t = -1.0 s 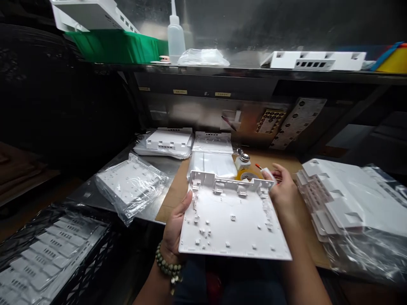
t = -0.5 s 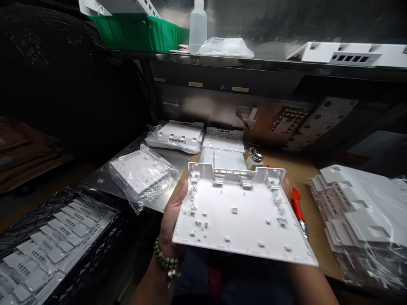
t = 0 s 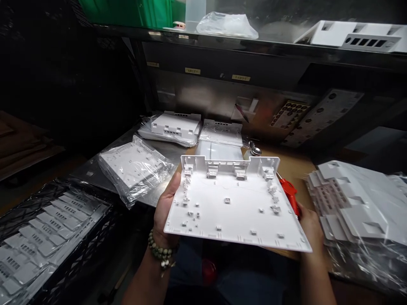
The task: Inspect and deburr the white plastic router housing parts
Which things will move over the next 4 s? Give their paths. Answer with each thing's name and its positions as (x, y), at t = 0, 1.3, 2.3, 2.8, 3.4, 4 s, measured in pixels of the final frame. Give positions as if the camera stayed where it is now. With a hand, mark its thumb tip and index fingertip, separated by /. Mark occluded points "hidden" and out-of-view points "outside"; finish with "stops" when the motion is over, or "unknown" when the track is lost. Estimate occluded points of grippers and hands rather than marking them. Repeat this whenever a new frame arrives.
white plastic router housing: (232, 203) hidden hidden hidden (230, 223) (291, 218)
orange air blow gun: (289, 194) (198, 279) (206, 275) (312, 218) (300, 199) hidden
right hand: (289, 208)/(296, 202) (197, 300)/(199, 282) (202, 296)/(210, 277) (301, 209)/(277, 216) (288, 226)/(259, 218) (352, 250)/(323, 228)

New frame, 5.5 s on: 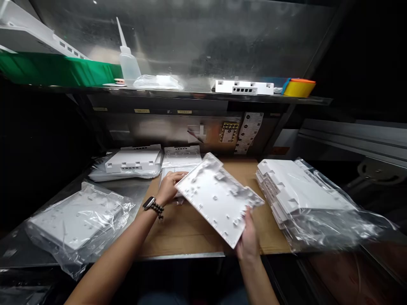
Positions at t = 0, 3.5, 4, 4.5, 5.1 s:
white plastic router housing: (218, 199) (304, 182) stops
white plastic router housing: hidden hidden (241, 222) (170, 230) (184, 225)
clear plastic bag: (178, 185) (322, 198) stops

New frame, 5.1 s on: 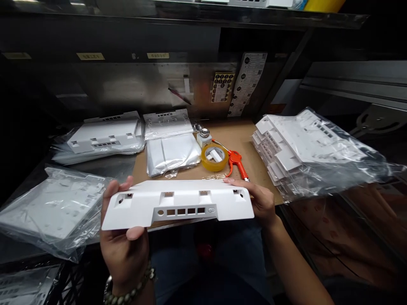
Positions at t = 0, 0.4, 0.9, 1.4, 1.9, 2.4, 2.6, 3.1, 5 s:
white plastic router housing: (178, 203) (188, 203) (185, 208) (150, 209) (149, 207) (148, 207) (148, 207) (152, 205) (174, 195)
small white sponge block: (216, 155) (216, 155) (216, 155) (214, 148) (204, 132) (193, 163) (193, 170) (197, 176) (229, 189)
left hand: (136, 225)/(116, 183) (152, 228)/(124, 187) (140, 200)/(158, 186) (107, 224)/(113, 201) (106, 227)/(111, 204) unknown
right hand: (235, 194)/(231, 181) (234, 196)/(232, 181) (232, 183)/(223, 174) (213, 146)/(215, 145) (205, 130)/(204, 132) (197, 163)/(196, 158) (197, 177)/(194, 171) (199, 183)/(196, 178) (232, 185)/(229, 179)

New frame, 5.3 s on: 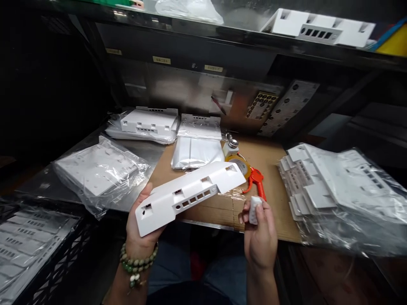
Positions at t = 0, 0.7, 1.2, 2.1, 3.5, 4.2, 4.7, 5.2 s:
white plastic router housing: (195, 193) (200, 198) (199, 201) (211, 205) (221, 204) (216, 201) (200, 186) (193, 184)
small white sponge block: (255, 209) hidden hidden (260, 211) (278, 202) (281, 213) (194, 229) (181, 228)
right hand: (259, 204)/(252, 202) (254, 197)/(243, 193) (257, 199)/(245, 196) (257, 214)/(252, 207) (286, 195)/(268, 192) (285, 213)/(275, 202) (194, 233)/(192, 221) (191, 226)/(186, 221)

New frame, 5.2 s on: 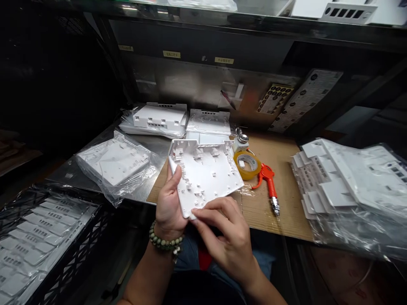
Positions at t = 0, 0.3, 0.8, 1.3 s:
white plastic router housing: (203, 176) (185, 175) (188, 179) (191, 199)
small white sponge block: (193, 217) (269, 188) (260, 195) (270, 163)
left hand: (178, 165)/(178, 154) (151, 171)/(168, 154) (146, 171)/(172, 160) (148, 182)/(166, 167)
right hand: (202, 215)/(198, 210) (264, 189)/(266, 184) (258, 197)/(258, 191) (269, 166)/(272, 159)

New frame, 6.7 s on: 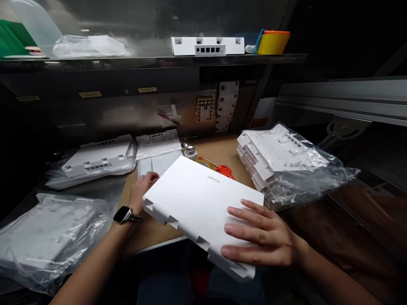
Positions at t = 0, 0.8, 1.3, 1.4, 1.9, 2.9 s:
white plastic router housing: (202, 212) (194, 219) (201, 189) (197, 187) (212, 184) (194, 195)
clear plastic bag: (156, 166) (162, 164) (145, 173) (144, 173) (146, 173) (140, 170)
right hand: (233, 245)/(222, 252) (235, 235)/(224, 229) (216, 204)/(218, 195) (212, 204)/(213, 194) (233, 186)/(230, 183) (207, 211)/(210, 198)

